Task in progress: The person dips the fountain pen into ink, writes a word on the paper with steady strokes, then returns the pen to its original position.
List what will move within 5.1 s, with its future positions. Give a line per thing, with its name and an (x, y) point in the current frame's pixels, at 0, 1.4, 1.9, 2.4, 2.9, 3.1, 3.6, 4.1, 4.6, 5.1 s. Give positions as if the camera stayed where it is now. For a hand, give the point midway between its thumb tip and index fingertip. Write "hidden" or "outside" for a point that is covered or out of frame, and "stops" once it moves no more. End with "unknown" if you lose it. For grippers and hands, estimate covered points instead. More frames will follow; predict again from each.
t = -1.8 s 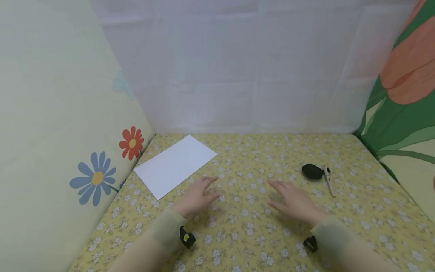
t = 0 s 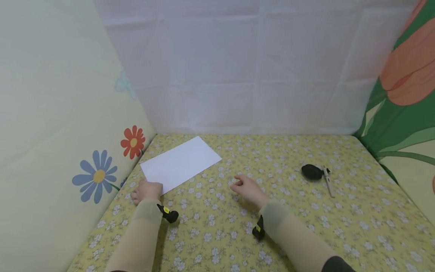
white sheet of paper: (181, 164) (211, 173) (215, 174) (230, 178) (245, 180) (249, 181) (255, 182) stops
left hand: (145, 187) (167, 181) (168, 180) (184, 181) (200, 183) (204, 183) (209, 184) (210, 186) (213, 186) (222, 192)
right hand: (225, 181) (239, 178) (241, 181) (261, 182) (278, 185) (282, 186) (287, 188) stops

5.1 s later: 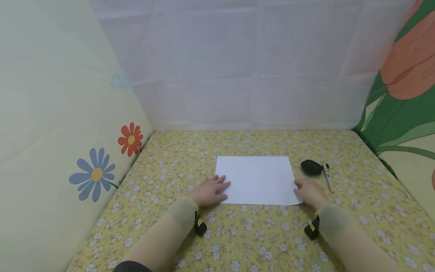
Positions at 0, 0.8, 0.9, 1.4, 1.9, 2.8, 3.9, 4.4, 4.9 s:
pale pink fountain pen: (328, 177) (328, 177) (328, 177) (328, 177) (327, 175) (329, 174) (321, 172) stops
right hand: (287, 185) (287, 186) (288, 186) (312, 174) (320, 177) (322, 177) (313, 173) unknown

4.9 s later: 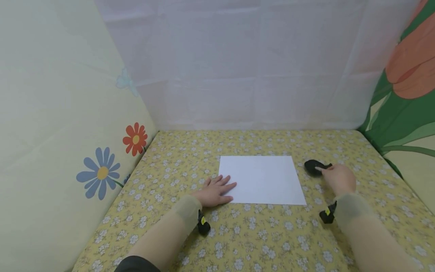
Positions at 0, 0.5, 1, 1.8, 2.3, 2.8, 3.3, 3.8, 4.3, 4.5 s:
pale pink fountain pen: (325, 169) (325, 168) (327, 169) (327, 168) (331, 169) (328, 170) (307, 168) (282, 168) (273, 166) (271, 166)

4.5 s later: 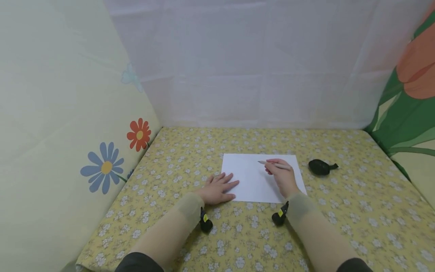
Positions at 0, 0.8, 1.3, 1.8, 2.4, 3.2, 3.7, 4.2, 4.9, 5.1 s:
pale pink fountain pen: (275, 165) (269, 169) (268, 170) (267, 170) (267, 171) (268, 170) (270, 171) (274, 171) (279, 171) (281, 171)
right hand: (258, 162) (252, 169) (250, 170) (250, 171) (249, 171) (251, 171) (254, 171) (257, 171) (262, 172) (263, 172)

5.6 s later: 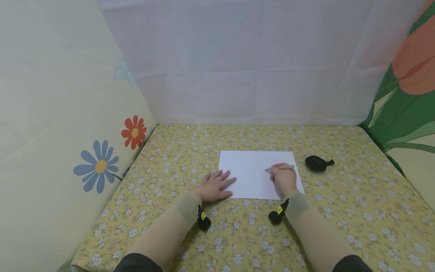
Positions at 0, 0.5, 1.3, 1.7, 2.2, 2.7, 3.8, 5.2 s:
pale pink fountain pen: (280, 168) (282, 168) (269, 165) (269, 166) (269, 167) (269, 169) stops
right hand: (263, 168) (264, 165) (253, 164) (252, 165) (252, 167) (252, 170) (252, 175) (251, 173)

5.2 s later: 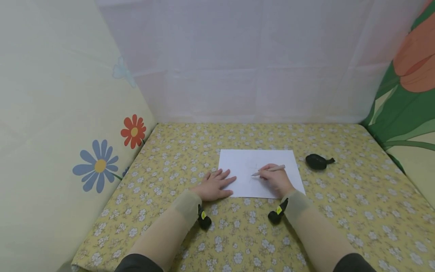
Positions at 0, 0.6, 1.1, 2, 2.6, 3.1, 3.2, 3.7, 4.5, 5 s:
pale pink fountain pen: (269, 171) (276, 167) (274, 167) (275, 169) (277, 170) (279, 172) (279, 171) (280, 172) stops
right hand: (252, 172) (257, 167) (256, 168) (257, 170) (259, 172) (262, 173) (262, 173) (264, 174) stops

